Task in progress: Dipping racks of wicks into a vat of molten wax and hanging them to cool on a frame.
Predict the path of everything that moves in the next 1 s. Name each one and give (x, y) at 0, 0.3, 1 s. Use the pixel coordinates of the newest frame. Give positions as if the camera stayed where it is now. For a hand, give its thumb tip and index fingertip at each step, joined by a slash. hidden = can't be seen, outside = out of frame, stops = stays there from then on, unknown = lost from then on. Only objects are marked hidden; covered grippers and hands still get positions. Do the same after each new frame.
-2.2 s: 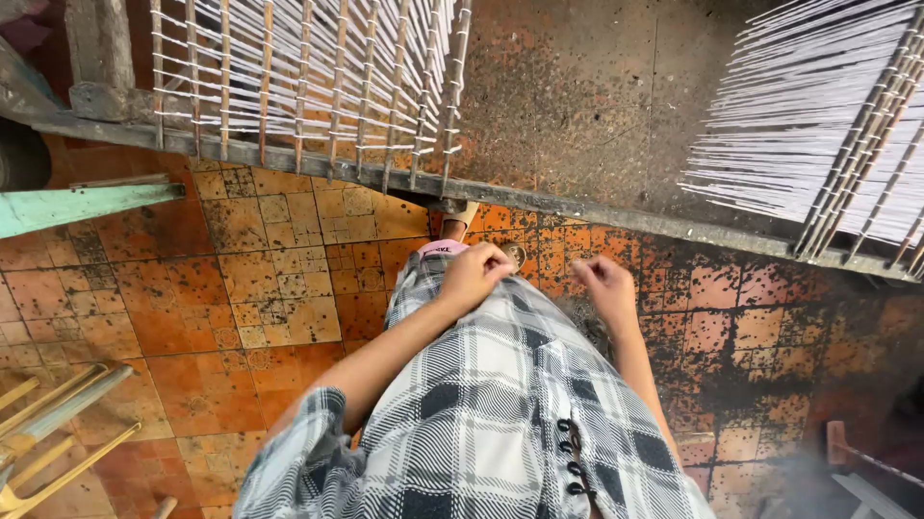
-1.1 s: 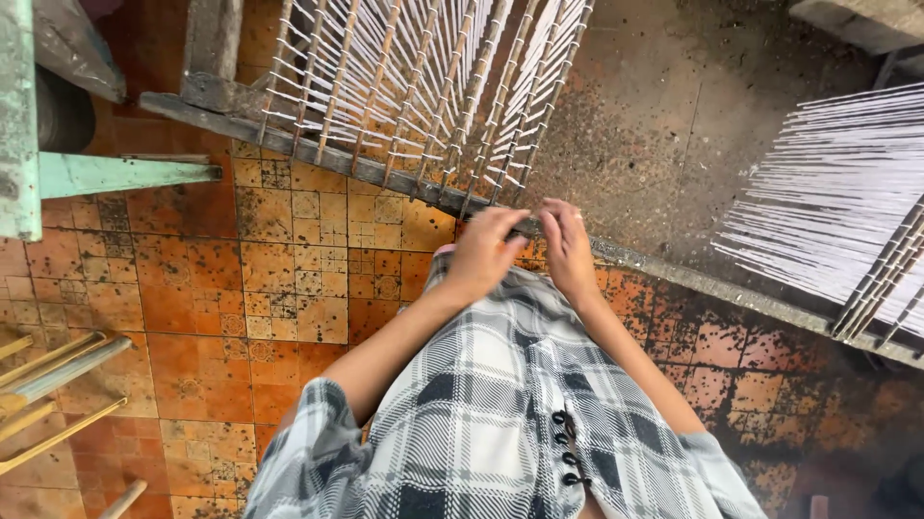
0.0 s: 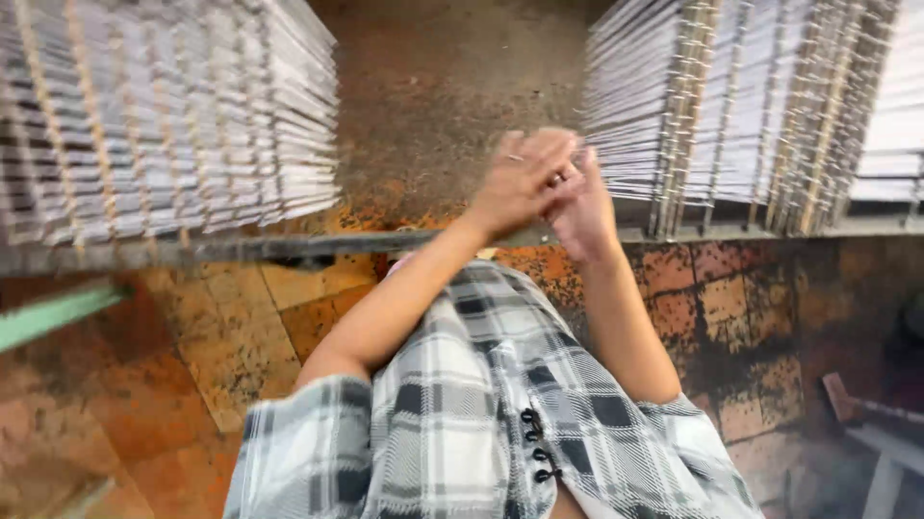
left hand: (566, 189)/(574, 153) (509, 192)/(511, 178) (634, 204)/(626, 200)
right hand: (595, 151)/(539, 147) (644, 206)/(660, 195) (640, 227)/(665, 206)

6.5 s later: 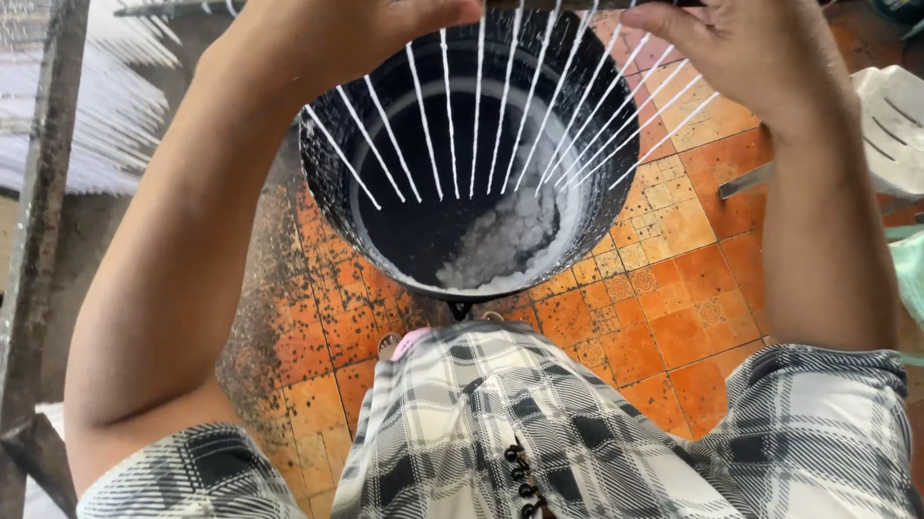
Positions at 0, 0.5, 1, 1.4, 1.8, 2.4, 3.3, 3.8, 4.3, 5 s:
wooden rod with hanging white wicks: hidden hidden (421, 71) (450, 147) (463, 193) (477, 176) (452, 63) (429, 70) (442, 148) (464, 205)

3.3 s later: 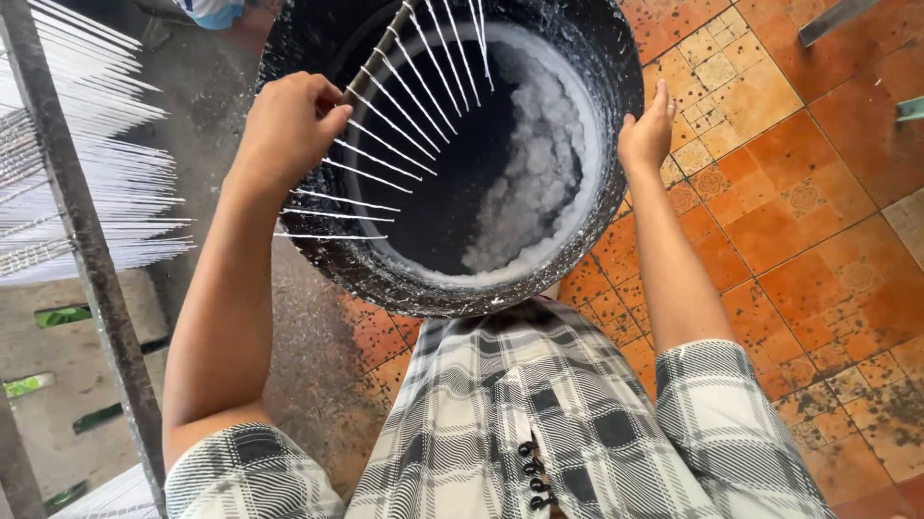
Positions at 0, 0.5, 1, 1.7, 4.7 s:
wooden rod with hanging white wicks: (361, 79) (348, 85) (419, 132) (472, 168) (338, 73)
left hand: (347, 110)/(343, 108) (339, 111)/(336, 109) (412, 155)/(405, 153) (468, 188)/(461, 184) (222, 156)/(217, 156)
right hand: (632, 117)/(664, 83) (633, 118)/(662, 85) (635, 118)/(662, 83) (634, 109)/(659, 69) (420, 31)/(404, 13)

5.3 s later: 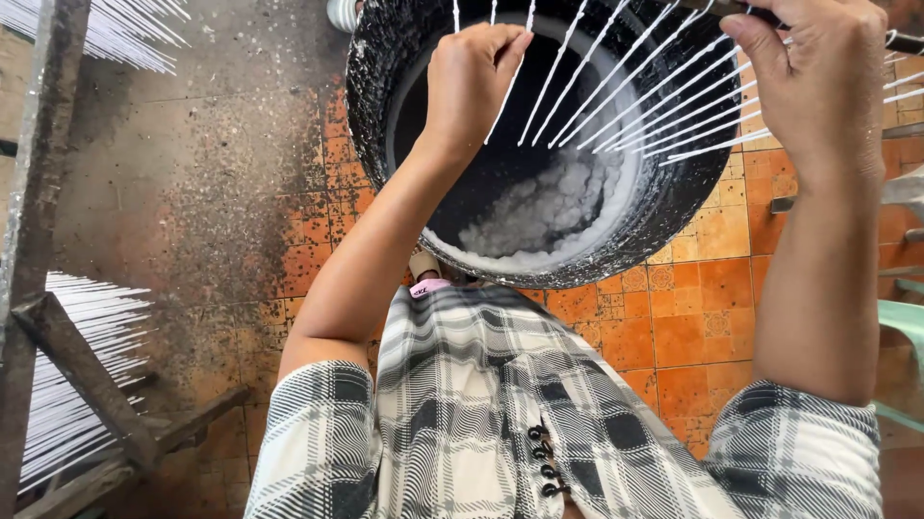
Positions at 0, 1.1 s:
left hand: (527, 38)/(523, 40) (508, 195)/(514, 191)

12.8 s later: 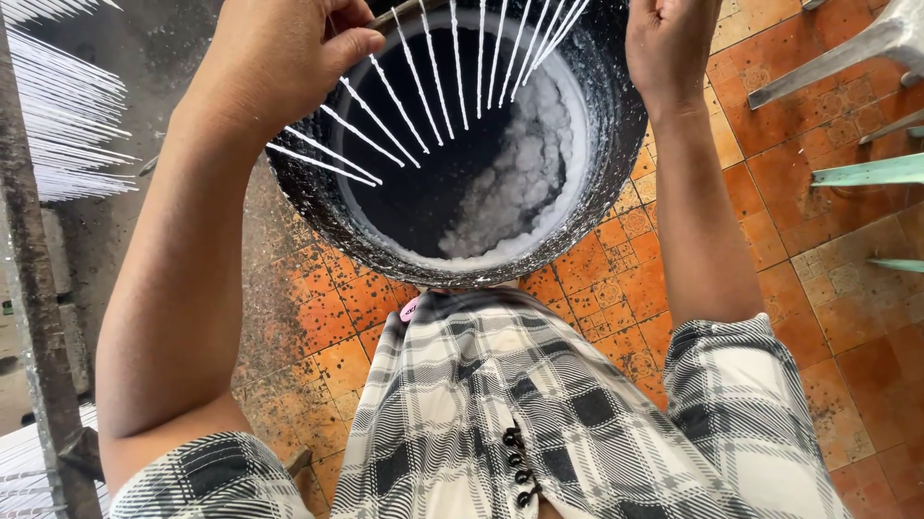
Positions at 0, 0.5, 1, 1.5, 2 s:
wooden rod with hanging white wicks: (397, 14) (384, 34) (377, 45) (408, 107) (413, 128)
right hand: outside/(682, 17) (648, 52)/(682, 2) (637, 131)/(626, 119) stops

